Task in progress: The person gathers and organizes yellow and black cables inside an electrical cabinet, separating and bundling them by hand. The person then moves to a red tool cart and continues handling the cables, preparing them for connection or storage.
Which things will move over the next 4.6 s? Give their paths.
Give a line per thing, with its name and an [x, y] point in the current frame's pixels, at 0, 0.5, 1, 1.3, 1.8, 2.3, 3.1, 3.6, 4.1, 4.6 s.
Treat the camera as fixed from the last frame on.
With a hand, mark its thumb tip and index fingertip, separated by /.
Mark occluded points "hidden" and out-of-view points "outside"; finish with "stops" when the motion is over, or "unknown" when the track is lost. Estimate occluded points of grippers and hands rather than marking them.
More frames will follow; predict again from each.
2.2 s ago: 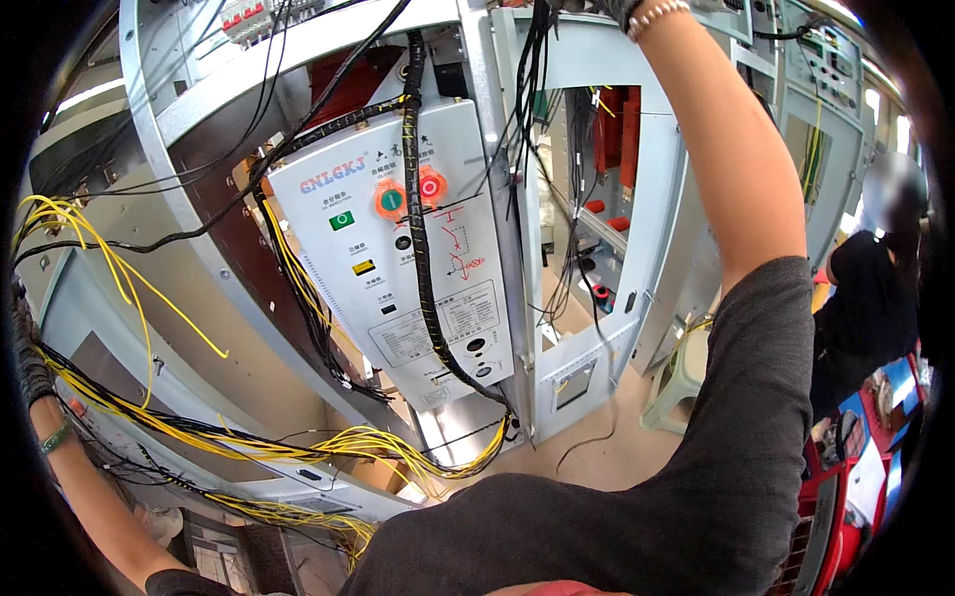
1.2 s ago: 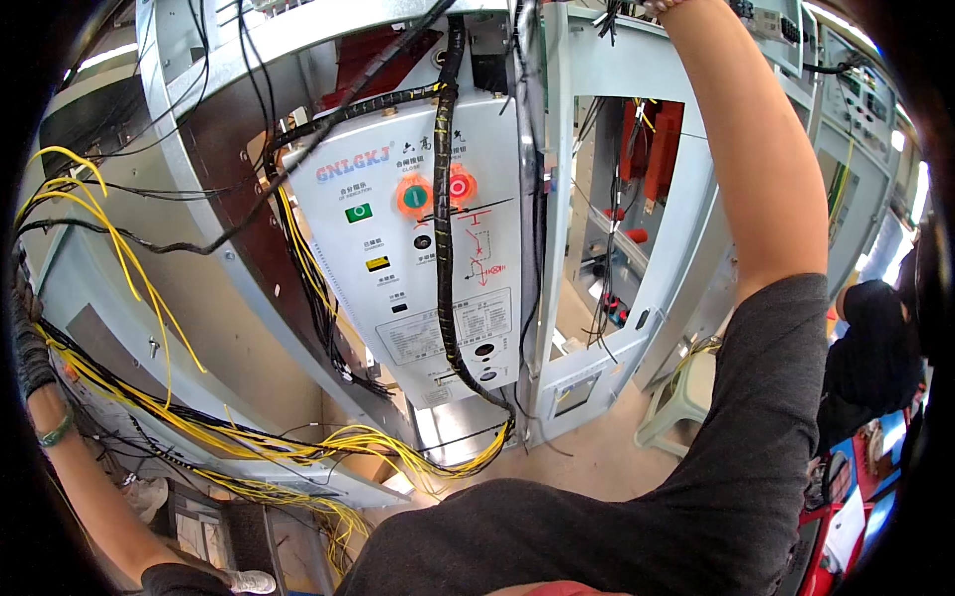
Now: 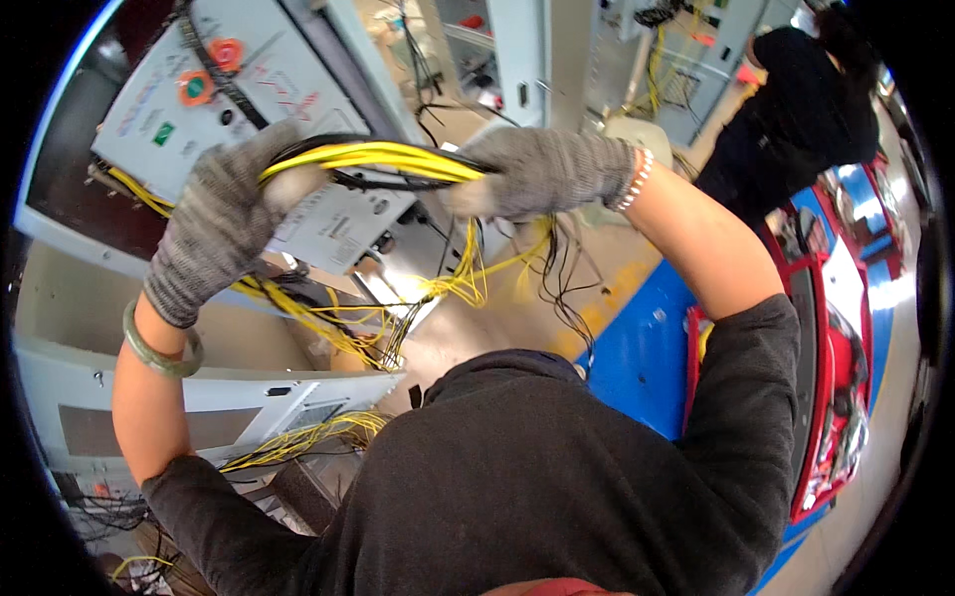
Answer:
yellow and black cable bundle: [366, 156] [570, 273] [581, 405] [603, 437] [557, 420] [630, 394] [730, 367] [725, 367] [689, 331] [688, 309]
grey tool cart drawer: [806, 365] [806, 365] [806, 365] [806, 365] [806, 365] [806, 365] [806, 365] [806, 365] [806, 365] [794, 388]
left hand: [296, 198]/[309, 163] [499, 326]/[486, 308] [552, 425]/[543, 427] [585, 463]/[576, 468] [555, 435]/[544, 456] [629, 429]/[612, 447] [740, 380]/[727, 396] [742, 374]/[725, 393] [682, 331]/[686, 349] [677, 297]/[691, 318]
right hand: [456, 199]/[476, 202] [692, 265]/[678, 255] [687, 398]/[684, 377] [639, 432]/[636, 401] [717, 355]/[719, 329] [638, 394]/[639, 380] [728, 362]/[735, 349] [729, 335]/[711, 345] [795, 403]/[806, 402] [787, 409]/[807, 414]

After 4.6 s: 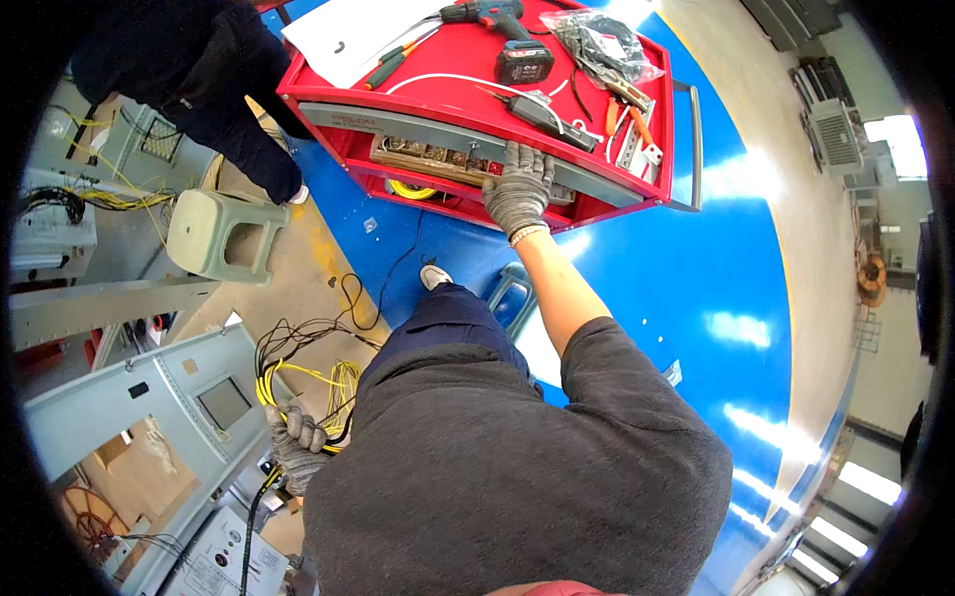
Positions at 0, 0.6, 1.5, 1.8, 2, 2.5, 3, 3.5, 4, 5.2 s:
yellow and black cable bundle: [278, 399] [274, 384] [276, 375] [279, 372] [276, 369] [264, 368] [276, 362] [280, 359] [266, 382] [293, 370]
grey tool cart drawer: [475, 145] [446, 184] stops
bunch of black cable ties: hidden hidden [495, 158] [497, 162] [502, 165] [356, 256] [319, 344] [326, 341] hidden [469, 191]
left hand: [265, 409]/[284, 406] [268, 395]/[288, 388] [276, 385]/[293, 384] [280, 381]/[299, 381] [280, 378]/[298, 380] [270, 366]/[292, 354] [299, 351]/[308, 360] [304, 352]/[311, 354] [278, 374]/[292, 369] [277, 374]/[306, 364]
right hand: [491, 177]/[517, 141] [486, 196]/[512, 155] [495, 166]/[504, 137] [507, 177]/[514, 161] [524, 175]/[521, 172] [404, 256]/[396, 251] [354, 328]/[346, 319] [363, 319]/[357, 310] [456, 192]/[453, 183] [315, 333]/[325, 333]

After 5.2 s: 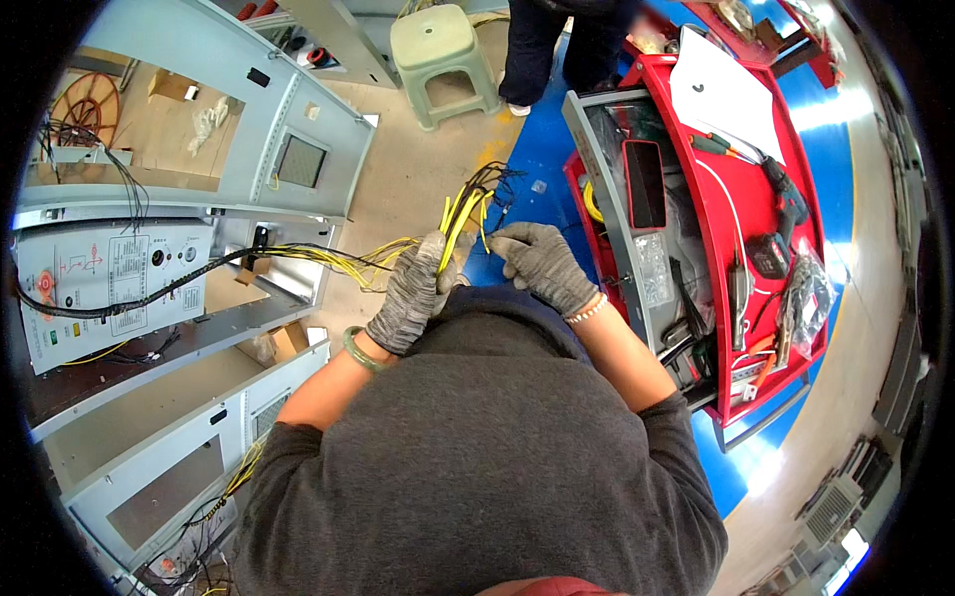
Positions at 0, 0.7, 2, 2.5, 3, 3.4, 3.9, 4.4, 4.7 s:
yellow and black cable bundle: [449, 246] [458, 244] [463, 259] [464, 256] [465, 254] [471, 259] [479, 262] [473, 250] [466, 244]
black cable tie: [486, 238] [451, 222] [468, 229] [470, 226] [470, 226] [469, 230] [461, 229] [467, 232] [474, 257]
left hand: [438, 235]/[459, 253] [448, 245]/[460, 244] [454, 252]/[467, 246] [454, 252]/[465, 243] [452, 255]/[464, 247] [463, 256]/[467, 237] [470, 262]/[475, 252] [469, 258]/[475, 251] [446, 248]/[453, 267]
right hand: [491, 242]/[491, 247] [472, 240]/[468, 248] [494, 243]/[490, 230] [493, 240]/[491, 230] [495, 240]/[491, 229] [490, 238]/[486, 228] [483, 232]/[485, 228] [494, 206]/[491, 216] [494, 256]/[497, 265]

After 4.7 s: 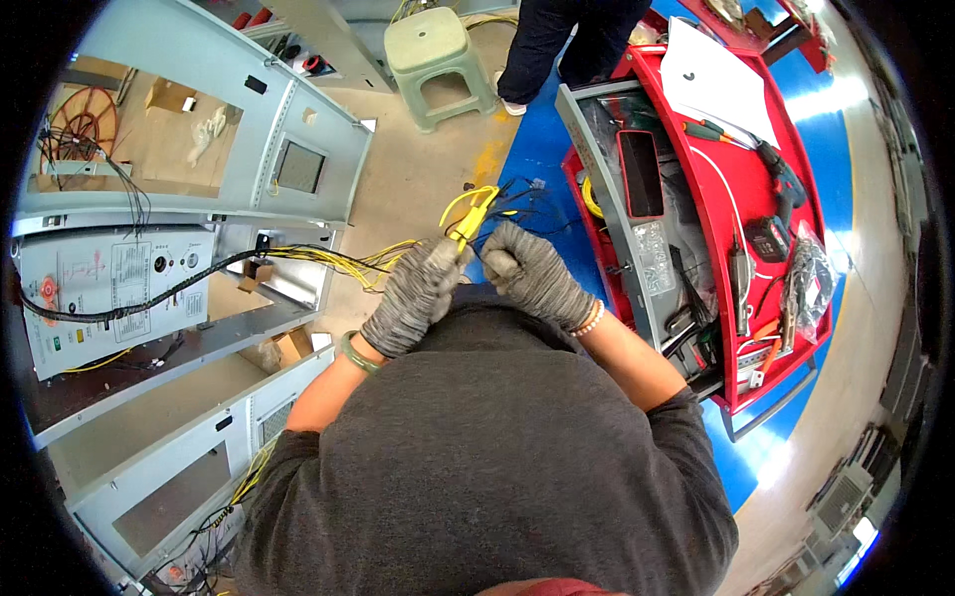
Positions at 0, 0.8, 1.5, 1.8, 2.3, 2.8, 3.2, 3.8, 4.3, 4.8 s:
yellow and black cable bundle: [463, 232] [419, 225] [377, 204] [387, 201] [401, 208] [418, 234] [458, 244] [476, 204] [471, 217] [439, 207]
bunch of black cable ties: [688, 289] [688, 289] [688, 289] [688, 289] [688, 289] [688, 289] [688, 289] [682, 270] [567, 250] [692, 271]
black cable tie: hidden hidden hidden hidden hidden hidden hidden hidden [516, 233] [476, 224]
left hand: [443, 237]/[451, 256] [407, 258]/[422, 264] [374, 239]/[392, 251] [371, 255]/[387, 271] [398, 229]/[406, 262] [409, 230]/[426, 269] [448, 250]/[452, 270] [470, 207]/[481, 232] [489, 247]/[492, 240] [473, 220]/[461, 224]
right hand: [491, 244]/[495, 253] [445, 157]/[435, 183] [353, 145]/[370, 162] [410, 83]/[408, 115] [396, 155]/[421, 164] [486, 131]/[460, 162] [445, 252]/[456, 242] [685, 284]/[695, 277] [583, 276]/[590, 269] [683, 290]/[691, 284]

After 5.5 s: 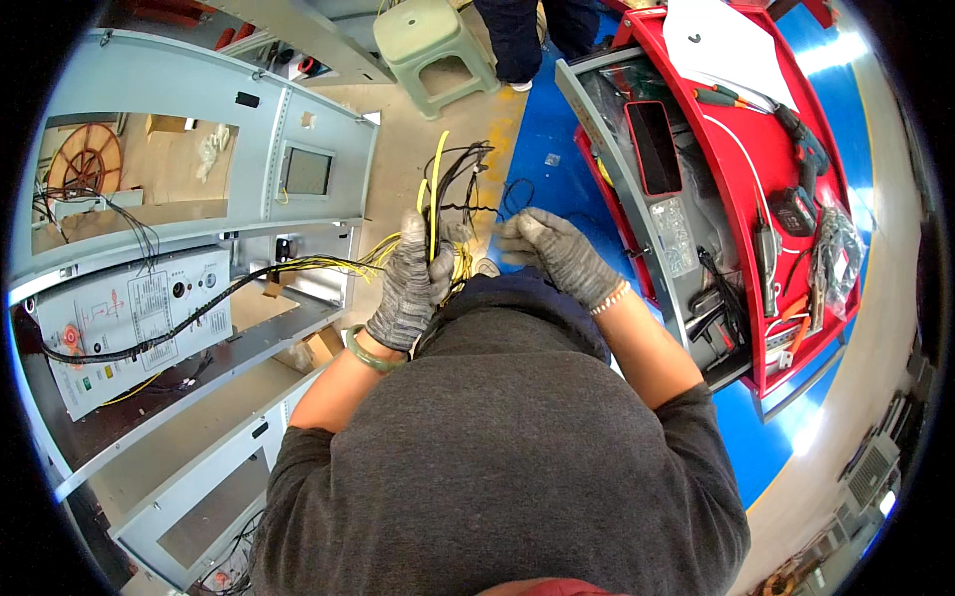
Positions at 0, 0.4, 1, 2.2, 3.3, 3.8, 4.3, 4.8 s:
yellow and black cable bundle: [431, 223] [457, 228] [474, 235] [471, 246] [461, 239] [468, 248] [468, 243] [476, 245]
black cable tie: [480, 219] [482, 153] [455, 196] [460, 218] [455, 217] [464, 223] [466, 221] [469, 215]
left hand: [424, 212]/[462, 240] [440, 233]/[458, 242] [475, 248]/[461, 224] [461, 252]/[463, 227] [449, 248]/[451, 225] [455, 246]/[462, 229] [452, 238]/[463, 223] [467, 247]/[470, 231]
right hand: [516, 221]/[503, 236] [496, 173]/[481, 190] [463, 225]/[464, 232] [482, 246]/[482, 241] [508, 235]/[491, 234] [484, 217]/[484, 214] [489, 228]/[495, 222] [482, 222]/[486, 213]

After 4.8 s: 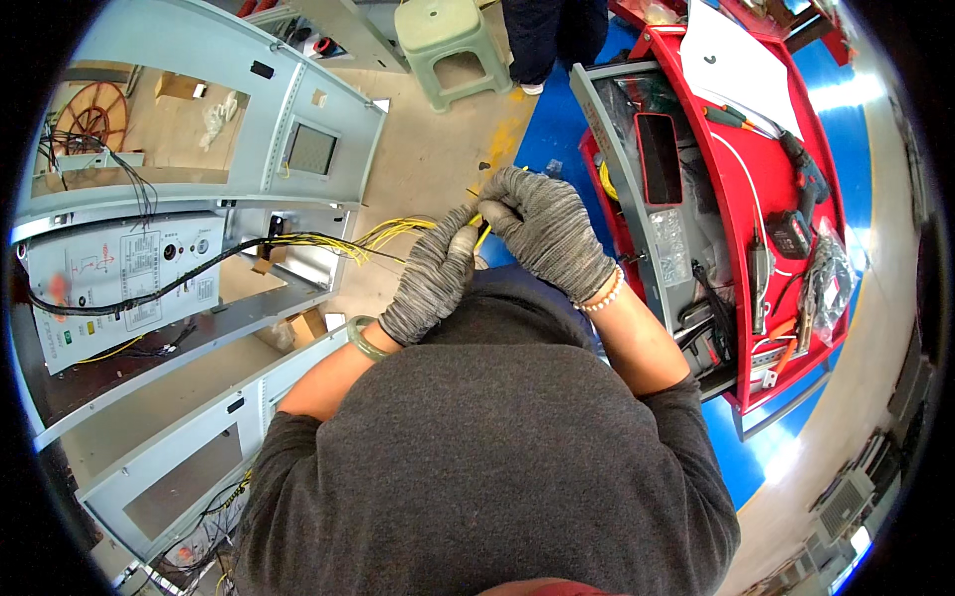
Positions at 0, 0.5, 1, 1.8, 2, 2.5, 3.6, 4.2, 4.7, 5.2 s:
yellow and black cable bundle: [480, 229] [481, 219] [489, 222] [468, 221] [473, 213] [481, 225] [489, 218] [481, 219] [449, 184] [401, 186]
left hand: [472, 230]/[474, 216] [481, 229]/[480, 211] [490, 237]/[498, 250] [481, 242]/[486, 233] [480, 231]/[486, 234] [469, 242]/[475, 262] [467, 226]/[489, 262] [481, 228]/[496, 239] [439, 211]/[463, 234] [387, 209]/[405, 211]
right hand: [491, 206]/[494, 198] [494, 189]/[499, 187] [492, 176]/[497, 181] [463, 268]/[457, 259] [494, 225]/[491, 214] [496, 235]/[480, 202] [505, 226]/[494, 205] [473, 201]/[475, 189] [446, 218]/[445, 216] [515, 222]/[519, 233]

